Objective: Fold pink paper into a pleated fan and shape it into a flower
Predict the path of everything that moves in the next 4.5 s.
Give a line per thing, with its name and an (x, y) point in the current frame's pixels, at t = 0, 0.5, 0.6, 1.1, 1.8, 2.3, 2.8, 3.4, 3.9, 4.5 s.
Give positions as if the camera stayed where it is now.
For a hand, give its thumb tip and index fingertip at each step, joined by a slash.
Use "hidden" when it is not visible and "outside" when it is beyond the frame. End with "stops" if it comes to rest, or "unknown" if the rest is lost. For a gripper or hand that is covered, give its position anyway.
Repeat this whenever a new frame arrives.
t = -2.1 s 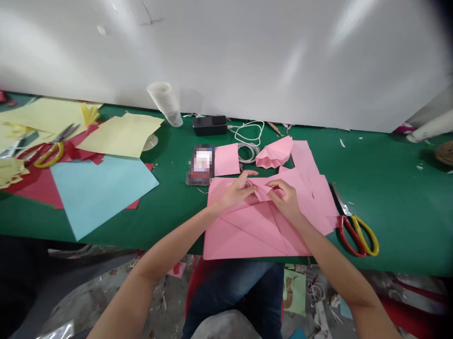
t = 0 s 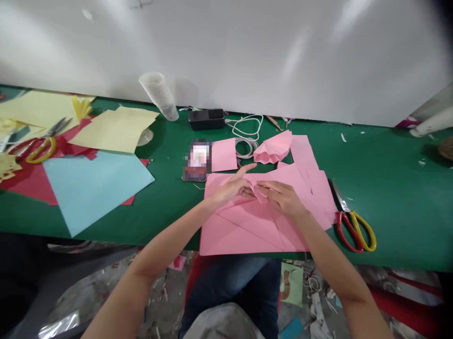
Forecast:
small folded pink paper piece: (258, 192) (257, 192) (255, 192) (253, 187) (257, 187) (259, 195) (261, 186) (259, 189) (263, 187) (267, 188)
left hand: (251, 186)/(256, 165) (251, 183)/(252, 161) (249, 183)/(251, 160) (246, 172)/(246, 154) (259, 182)/(254, 158) (259, 199)/(254, 198) (259, 186)/(257, 190) (260, 188)/(263, 193) (260, 191)/(263, 189) (261, 193)/(258, 202)
right hand: (267, 193)/(254, 190) (266, 194)/(253, 190) (265, 195)/(252, 191) (260, 206)/(254, 188) (265, 184)/(265, 187) (261, 189)/(261, 192) (262, 190)/(266, 179) (265, 187)/(264, 188) (259, 191)/(266, 176) (272, 179)/(270, 181)

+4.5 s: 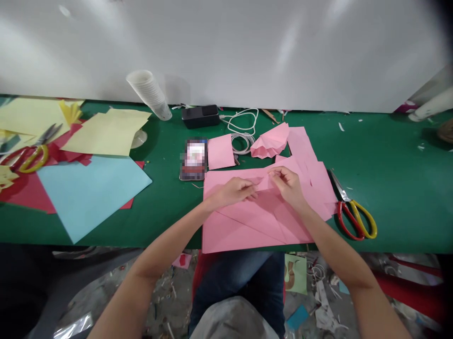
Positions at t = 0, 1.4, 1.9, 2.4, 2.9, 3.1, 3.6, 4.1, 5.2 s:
small folded pink paper piece: (265, 183) (258, 183) (259, 179) (263, 176) (265, 175) (265, 175) (267, 175) (269, 173) (271, 172)
left hand: (259, 188)/(257, 197) (254, 193)/(261, 187) (261, 192)/(264, 181) (263, 185)/(264, 174) (261, 190)/(264, 174) (260, 190)/(264, 174) (260, 195)/(268, 178) (261, 187)/(260, 187) (259, 183)/(261, 181)
right hand: (270, 174)/(268, 175) (260, 183)/(260, 185) (262, 177)/(262, 178) (263, 177)/(270, 177) (264, 176)/(277, 171) (264, 176)/(277, 171) (271, 170)/(281, 168) (275, 167)/(285, 166) (276, 167)/(286, 166)

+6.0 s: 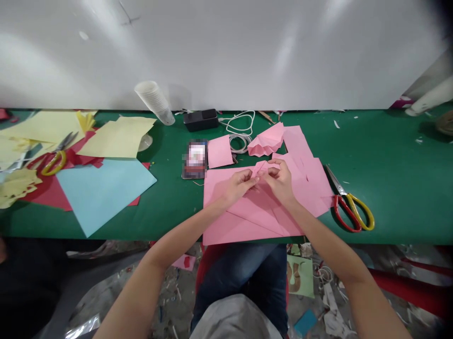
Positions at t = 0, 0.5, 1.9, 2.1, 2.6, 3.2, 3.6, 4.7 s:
left hand: (261, 178)/(247, 182) (253, 176)/(252, 180) (259, 178)/(256, 172) (258, 176)/(253, 177) (253, 171)/(247, 173) (256, 174)/(254, 175) (255, 172)/(251, 177) (252, 178)/(254, 167)
right hand: (260, 172)/(269, 163) (262, 173)/(265, 171) (260, 172)/(267, 164) (259, 173)/(266, 165) (256, 174)/(264, 178) (259, 172)/(261, 178) (258, 172)/(262, 177) (263, 167)/(267, 175)

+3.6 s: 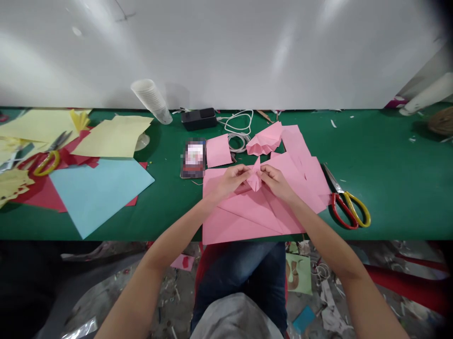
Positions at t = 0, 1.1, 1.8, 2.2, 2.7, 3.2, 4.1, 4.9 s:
left hand: (254, 171)/(251, 176) (251, 177)/(253, 166) (249, 173)/(252, 167) (245, 173)/(251, 168) (246, 179)/(257, 169) (247, 183)/(252, 171) stops
right hand: (257, 171)/(261, 176) (262, 166)/(266, 174) (263, 167)/(263, 175) (255, 174)/(256, 177) (255, 180)/(254, 181) (258, 178)/(257, 181) (262, 167)/(265, 175) (263, 167)/(263, 174)

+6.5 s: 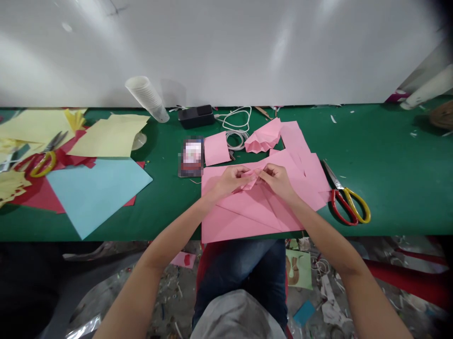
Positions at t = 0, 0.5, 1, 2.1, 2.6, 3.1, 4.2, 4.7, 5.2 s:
left hand: (257, 175)/(253, 180) (251, 171)/(246, 172) (252, 168)/(242, 180) (246, 165)/(239, 164) (253, 173)/(248, 162) (244, 171)/(246, 160) (252, 172)/(253, 160) (249, 168)/(249, 156) (247, 166)/(247, 153)
right hand: (255, 169)/(263, 178) (251, 176)/(254, 177) (254, 173)/(257, 178) (257, 174)/(255, 166) (260, 173)/(256, 172) (260, 176)/(255, 178) (259, 170)/(264, 164) (256, 170)/(267, 179) (259, 170)/(267, 179)

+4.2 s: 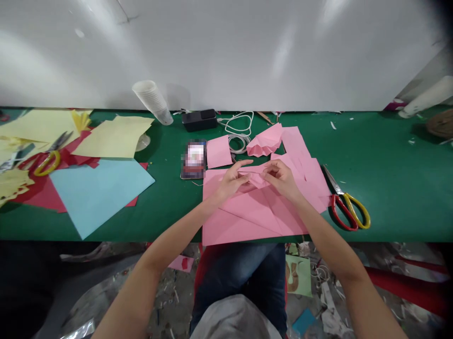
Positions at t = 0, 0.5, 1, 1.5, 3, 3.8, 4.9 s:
left hand: (254, 175)/(254, 163) (251, 172)/(250, 160) (249, 169)/(249, 156) (235, 159)/(235, 161) (252, 172)/(251, 171) (249, 170)/(249, 169) (246, 168)/(246, 169)
right hand: (261, 173)/(265, 168) (257, 173)/(268, 182) (260, 174)/(269, 182) (265, 171)/(265, 172) (257, 177)/(256, 173) (255, 183)/(252, 178) (250, 186)/(250, 173)

